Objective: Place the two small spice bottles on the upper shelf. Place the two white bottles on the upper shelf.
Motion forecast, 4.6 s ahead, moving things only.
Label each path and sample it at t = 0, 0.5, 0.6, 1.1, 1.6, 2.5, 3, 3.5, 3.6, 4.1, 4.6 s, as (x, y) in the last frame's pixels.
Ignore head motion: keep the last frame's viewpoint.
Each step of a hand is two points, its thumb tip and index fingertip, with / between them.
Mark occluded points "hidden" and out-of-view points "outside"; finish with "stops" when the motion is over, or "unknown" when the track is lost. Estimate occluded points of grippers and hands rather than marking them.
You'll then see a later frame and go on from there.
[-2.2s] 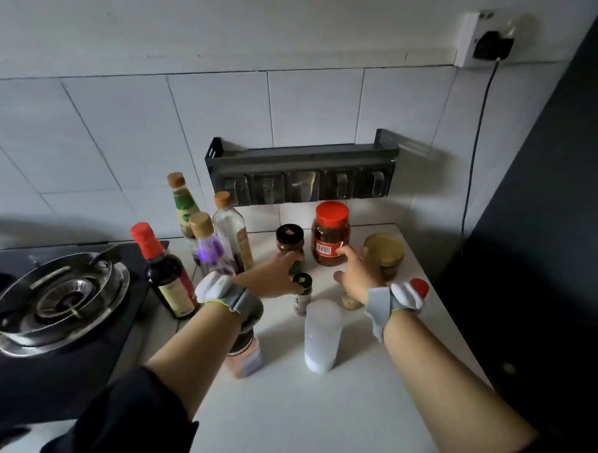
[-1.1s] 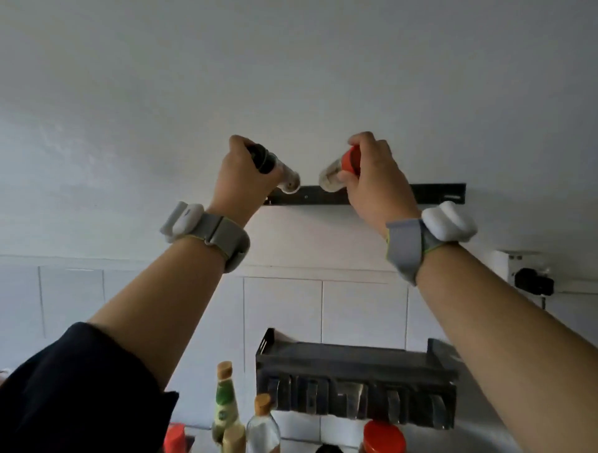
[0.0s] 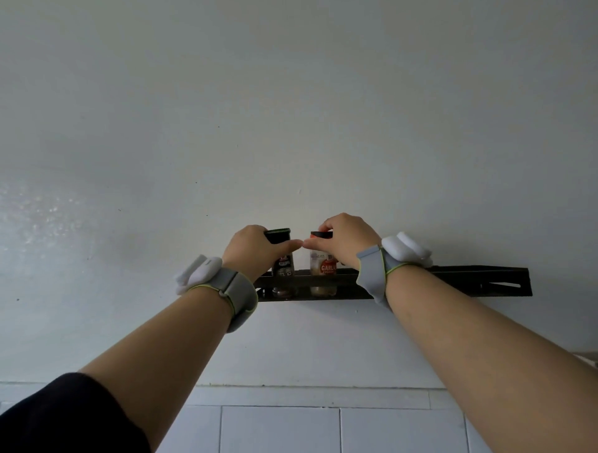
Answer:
small red-capped garlic spice bottle: (323, 264) (312, 264) stops
translucent white plastic bottle: hidden hidden hidden hidden hidden hidden hidden (367, 207) (359, 181) (343, 236) (346, 246)
slim red-capped white pepper bottle: hidden hidden hidden hidden hidden hidden hidden (532, 197) (487, 173) (418, 218) (403, 239)
left hand: (300, 239)/(273, 252) (287, 257)/(273, 250) (287, 258)/(272, 251) (287, 207)/(253, 182) outside unknown
right hand: (299, 240)/(320, 242) (298, 256)/(318, 232) (294, 257)/(316, 234) (319, 222)/(346, 206) outside outside outside (471, 184)/(477, 174) (443, 166)/(451, 158) (391, 202)/(404, 202) (385, 228)/(394, 223)

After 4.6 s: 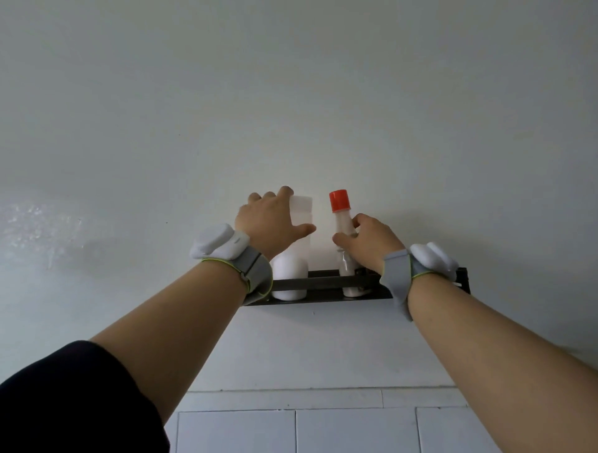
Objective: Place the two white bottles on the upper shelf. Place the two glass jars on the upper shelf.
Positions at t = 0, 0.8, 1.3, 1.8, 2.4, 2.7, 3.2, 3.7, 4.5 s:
slim red-capped white pepper bottle: (347, 243) (332, 246) (333, 226) stops
black-lidded dark sauce jar: outside outside outside outside outside outside outside outside (476, 321)
left hand: (314, 221)/(289, 190) (300, 244)/(279, 191) (321, 222)/(289, 162) outside/(272, 408) unknown
right hand: (332, 232)/(344, 227) (324, 255)/(333, 244) (315, 250)/(347, 228) outside/(331, 390) outside outside outside outside (423, 329)/(445, 255)

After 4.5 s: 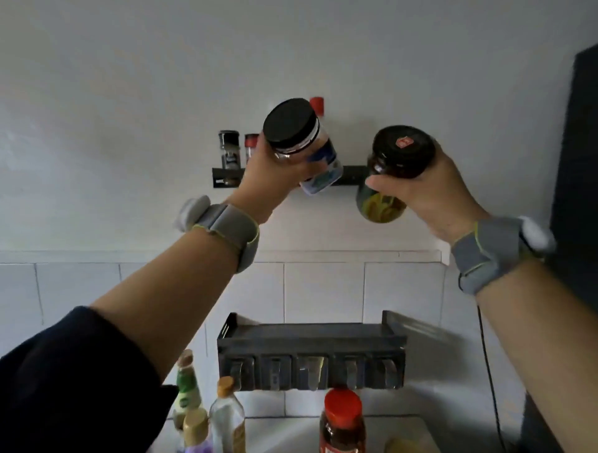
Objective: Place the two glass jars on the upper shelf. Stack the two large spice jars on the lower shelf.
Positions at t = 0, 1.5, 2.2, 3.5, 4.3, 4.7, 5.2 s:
black-lidded pink salt jar with blue label: (304, 147) (357, 148) (353, 162) stops
black-lidded dark sauce jar: (392, 174) (397, 139) (391, 145) (392, 170) stops
large red-lidded chili sauce jar: (342, 425) (342, 425) (342, 425) (342, 425) (348, 423) (351, 441) (355, 449)
squat gold-lidded sauce jar: (404, 447) (404, 447) (404, 447) (404, 447) outside outside outside
left hand: (325, 168)/(307, 137) (371, 149)/(357, 141) (364, 118)/(358, 93) (394, 248)/(386, 238) (368, 410)/(326, 388) (360, 435)/(341, 392) (367, 447)/(350, 397)
right hand: (365, 181)/(389, 140) (378, 132)/(403, 114) (380, 135)/(399, 125) (402, 257)/(417, 241) outside/(392, 428) (389, 441)/(420, 448) outside

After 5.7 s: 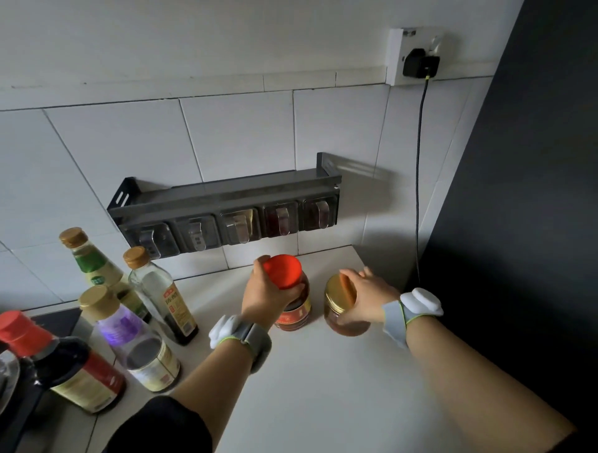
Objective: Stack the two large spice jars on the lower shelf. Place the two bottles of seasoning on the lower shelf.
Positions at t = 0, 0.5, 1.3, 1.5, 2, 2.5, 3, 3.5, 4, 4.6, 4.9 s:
large red-lidded chili sauce jar: (288, 293) (263, 213) (248, 168) (251, 126) (293, 94) (299, 98) (302, 98) (303, 93) stops
squat gold-lidded sauce jar: (346, 305) (315, 133) (298, 157) (305, 160) (301, 165) stops
purple-labeled sesame oil bottle: (132, 342) (132, 342) (132, 342) (132, 342) (132, 342) (132, 342) (132, 342) (132, 342) (132, 342) (117, 356) (119, 354)
square yellow-labeled vinegar bottle: (163, 297) (163, 297) (163, 297) (163, 297) (163, 297) (163, 297) (163, 297) (163, 297) (163, 297) (149, 309) (157, 313)
left hand: (306, 285)/(271, 256) (284, 183)/(226, 150) (266, 133)/(212, 105) (269, 87)/(212, 58) (314, 57)/(268, 32) (326, 63)/(276, 46) (316, 71)/(296, 53) (294, 42)/outside (73, 164)/(46, 121) (123, 311)/(110, 296) (136, 302)/(111, 293)
right hand: (333, 324)/(340, 270) (302, 158)/(321, 82) (281, 166)/(305, 138) (286, 155)/(317, 131) (349, 163)/(366, 149) (340, 178)/(353, 173) (346, 188)/(357, 186) (325, 200)/(335, 204) (130, 214)/(144, 209) (136, 265)/(119, 256) (131, 270)/(151, 259)

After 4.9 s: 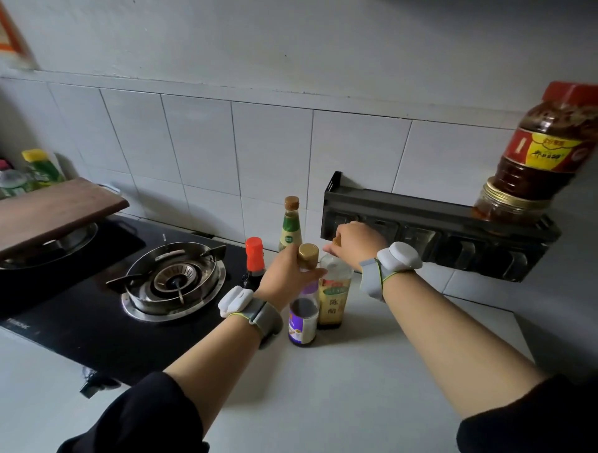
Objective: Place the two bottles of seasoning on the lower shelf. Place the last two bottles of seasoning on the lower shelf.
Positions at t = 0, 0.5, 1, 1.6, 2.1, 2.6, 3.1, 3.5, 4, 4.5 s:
purple-labeled sesame oil bottle: (304, 301) (304, 303) (359, 198) (421, 138) (428, 141) (425, 143) (436, 145) (442, 147) stops
square yellow-labeled vinegar bottle: (334, 285) (345, 293) (439, 201) (480, 153) (472, 152) (471, 154) (479, 155) (485, 154) (465, 166) (465, 166)
red-capped dark soy sauce bottle: (254, 271) (254, 271) (254, 271) (254, 271) (254, 271) (254, 271) (254, 271) (254, 271) (254, 271) (253, 285)
green-labeled soy sauce bottle: (291, 229) (291, 229) (291, 229) (291, 229) (291, 229) (291, 229) (291, 229) (291, 229) (291, 229) (285, 243)
left hand: (326, 269)/(308, 254) (326, 274)/(316, 267) (371, 150)/(373, 157) (434, 92)/(436, 96) (459, 88)/(453, 92) (440, 158)/(416, 138) (439, 180)/(422, 154) (448, 150)/(410, 131) (290, 176)/(272, 165) (259, 272)/(262, 255)
right hand: (327, 244)/(340, 241) (340, 256)/(342, 259) (455, 133)/(450, 147) (485, 96)/(488, 109) (478, 82)/(497, 79) (479, 87)/(512, 64) (490, 89)/(509, 69) (500, 78)/(542, 47) (302, 155)/(313, 144) (279, 212)/(303, 206)

